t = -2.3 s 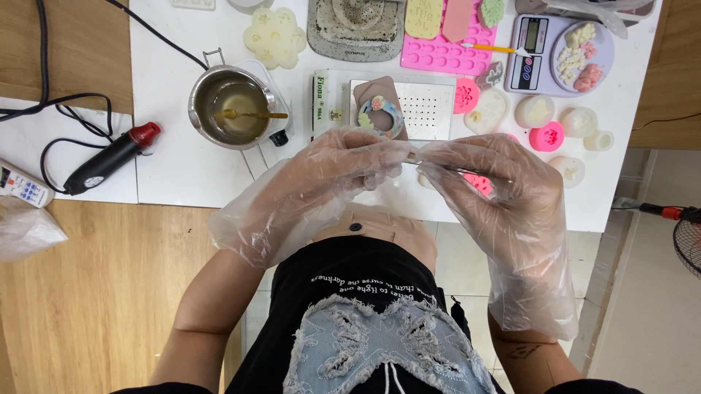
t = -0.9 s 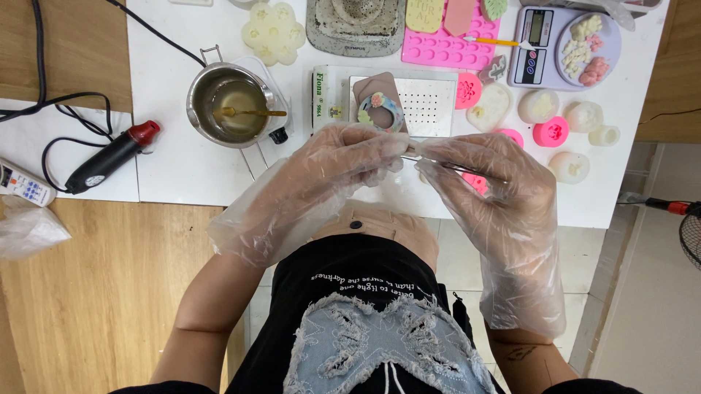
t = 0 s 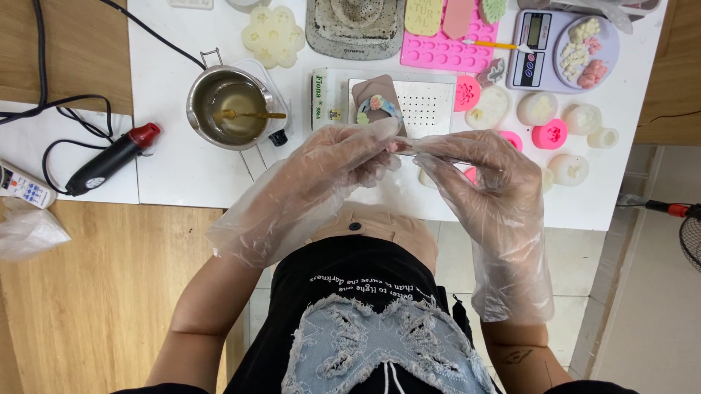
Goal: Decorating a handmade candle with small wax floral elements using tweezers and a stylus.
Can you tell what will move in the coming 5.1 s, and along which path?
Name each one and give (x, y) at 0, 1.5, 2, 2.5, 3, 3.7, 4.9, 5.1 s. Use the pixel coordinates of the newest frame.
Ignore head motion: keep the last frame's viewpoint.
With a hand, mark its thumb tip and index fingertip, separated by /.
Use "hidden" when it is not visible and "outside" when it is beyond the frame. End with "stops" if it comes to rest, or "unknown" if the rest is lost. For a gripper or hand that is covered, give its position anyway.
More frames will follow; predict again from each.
left hand: (375, 129)/(398, 154) (379, 141)/(397, 158) (384, 143)/(403, 161) (380, 145)/(400, 160) (381, 138)/(402, 158) (382, 138)/(399, 160) (383, 144)/(395, 164) (379, 130)/(397, 156)

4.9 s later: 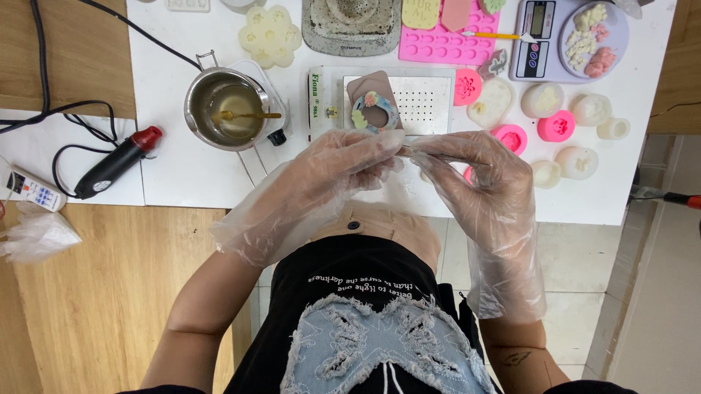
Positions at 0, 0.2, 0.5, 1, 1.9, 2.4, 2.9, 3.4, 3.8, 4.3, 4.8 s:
metal tweezers: (442, 156) (442, 153) (461, 142) (435, 128) (429, 129) (429, 131) (429, 131) (428, 132) (429, 133) (452, 138) (463, 128)
small pink wax flower: hidden (395, 144) (412, 133) (400, 120) (393, 126) (393, 127) hidden hidden hidden hidden hidden
left hand: (380, 140)/(394, 160) (375, 126)/(397, 152) (358, 129)/(381, 149) (351, 140)/(359, 146) (372, 153)/(368, 114) (375, 152)/(373, 115) (376, 144)/(393, 114) (373, 146)/(396, 115) (372, 144)/(394, 116) (373, 144)/(394, 117) (375, 158)/(373, 116)
right hand: (421, 165)/(428, 145) (427, 161)/(434, 140) (445, 146)/(452, 130) (424, 135)/(428, 123) (417, 135)/(418, 123) (414, 136)/(416, 124) (413, 137)/(414, 125) (411, 138)/(414, 127) (414, 138)/(416, 127) (439, 140)/(438, 128) (450, 124)/(437, 128)

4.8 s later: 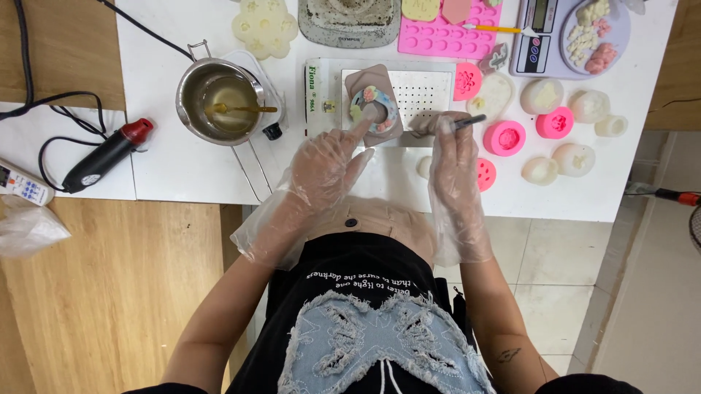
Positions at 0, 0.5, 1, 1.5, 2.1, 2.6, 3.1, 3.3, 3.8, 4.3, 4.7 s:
metal tweezers: (458, 125) (400, 151) (396, 156) (393, 158) (397, 160) (397, 161) (444, 151) (450, 155) (494, 141) (512, 73) (498, 77)
left hand: (368, 154)/(367, 111) (370, 160)/(362, 117) (374, 162)/(375, 120) (374, 160)/(377, 122) (377, 161)/(371, 121) (377, 161)/(372, 118) (380, 172)/(383, 126) (378, 170)/(381, 125) (377, 174)/(384, 126) (334, 155)/(299, 108) (321, 119)/(312, 99)
right hand: (444, 120)/(431, 125) (400, 146)/(395, 114) (392, 150)/(386, 124) (392, 151)/(383, 121) (397, 152)/(385, 121) (397, 152)/(386, 121) (441, 142)/(463, 105) (443, 145)/(468, 111) (476, 131)/(507, 106) (503, 81)/(511, 72) (487, 89)/(504, 82)

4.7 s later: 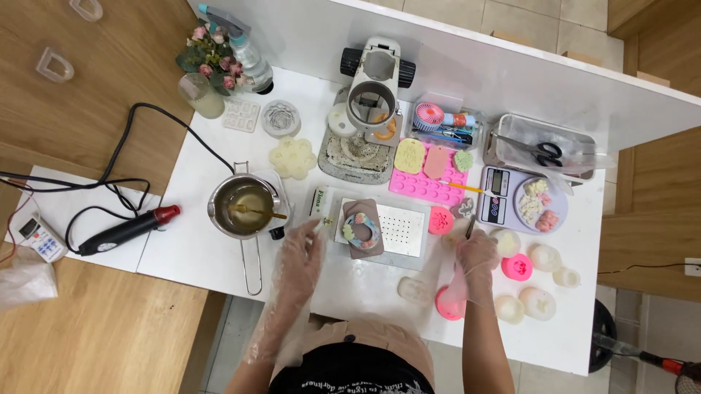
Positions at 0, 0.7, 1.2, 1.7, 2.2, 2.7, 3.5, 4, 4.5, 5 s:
metal tweezers: (470, 228) (458, 246) stops
small pink wax flower: hidden hidden (377, 250) (363, 260) (344, 275) (330, 224) (332, 237) (265, 247) (216, 241) (207, 251)
blue ring-shaped candle with wax flowers: (361, 231) (361, 231) (366, 239) (352, 252) (327, 272) (309, 230) (306, 255) (246, 262) (195, 252) (186, 259)
yellow stylus with white tips: (467, 187) (467, 187) (467, 187) (467, 187) (467, 187) (457, 198) (488, 175) (356, 267) (260, 289) (240, 300)
left hand: (320, 237)/(317, 222) (345, 205)/(343, 201) (353, 226)/(356, 222) (335, 233)/(347, 231) (320, 250)/(339, 246) (318, 253)/(304, 200) (340, 296)/(296, 213) (270, 281)/(236, 231) (215, 277)/(195, 226) (198, 281)/(191, 227)
right hand: (461, 235)/(475, 232) (383, 264)/(382, 246) (371, 267)/(384, 234) (353, 272)/(371, 243) (337, 296)/(343, 251) (473, 199)/(476, 192) (475, 188)/(487, 187) (342, 256)/(343, 252) (240, 270)/(249, 265) (225, 283)/(227, 275)

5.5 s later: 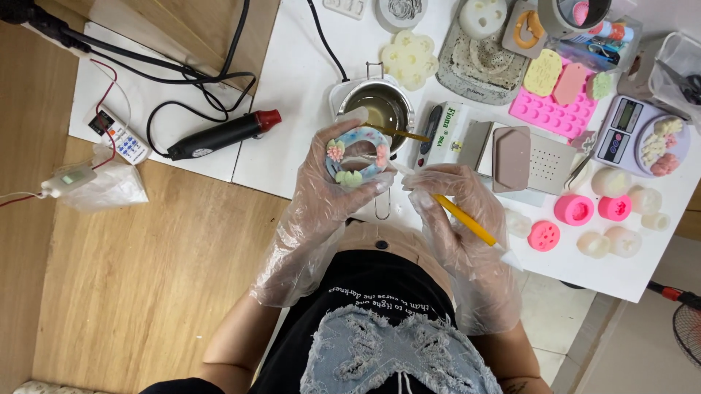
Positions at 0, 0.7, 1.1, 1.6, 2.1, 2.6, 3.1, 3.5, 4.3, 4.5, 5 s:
small pink wax flower: (382, 151) (388, 149) (390, 149) (385, 151) (367, 180) (392, 195) (384, 189) (391, 158) (439, 160) stops
blue ring-shaped candle with wax flowers: (357, 156) (364, 155) (366, 154) (362, 157) (347, 184) (374, 196) (365, 192) (361, 159) (400, 153) stops
yellow stylus with white tips: (460, 214) (452, 206) (448, 212) (468, 198) (442, 181) (436, 183) (461, 184) (543, 221) (603, 235) (599, 242) (594, 241)
left hand: (383, 184)/(356, 121) (391, 179)/(364, 122) (394, 179)/(366, 123) (389, 181)/(362, 127) (367, 204)/(348, 157) (390, 217)/(376, 173) (379, 214)/(367, 168) (390, 192)/(363, 118) (439, 196)/(415, 98) stops
right hand: (420, 192)/(421, 184) (414, 188)/(418, 175) (414, 192)/(419, 178) (434, 176)/(434, 170) (420, 167)/(420, 167) (412, 169)/(411, 170) (438, 169)/(437, 166) (509, 186)/(490, 192) (548, 187)/(531, 183) (532, 189)/(527, 187) (529, 189)/(520, 186)

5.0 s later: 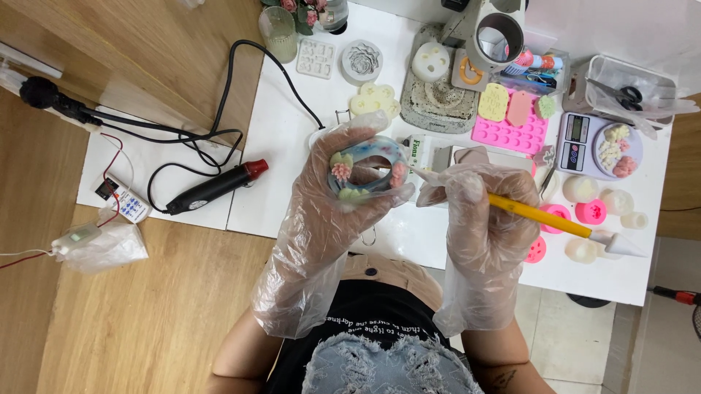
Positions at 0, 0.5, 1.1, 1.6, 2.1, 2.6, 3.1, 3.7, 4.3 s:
yellow stylus with white tips: (526, 211) (522, 209) (520, 208) (529, 201) (522, 206) (516, 211) (515, 213) (495, 221) (485, 220)
left hand: (404, 196)/(370, 130) (398, 195)/(367, 131) (398, 195)/(368, 132) (400, 202)/(366, 129) (399, 204)/(368, 132) (397, 206)/(367, 138) (397, 205)/(367, 135) (390, 198)/(355, 136) (392, 201)/(357, 142)
right hand: (468, 179)/(466, 182) (465, 180)/(472, 176) (462, 180)/(467, 189) (472, 179)/(470, 188) (465, 178)/(470, 185) (457, 182)/(467, 188) (459, 184)/(465, 189) (440, 195)/(444, 192) (435, 196)/(440, 188)

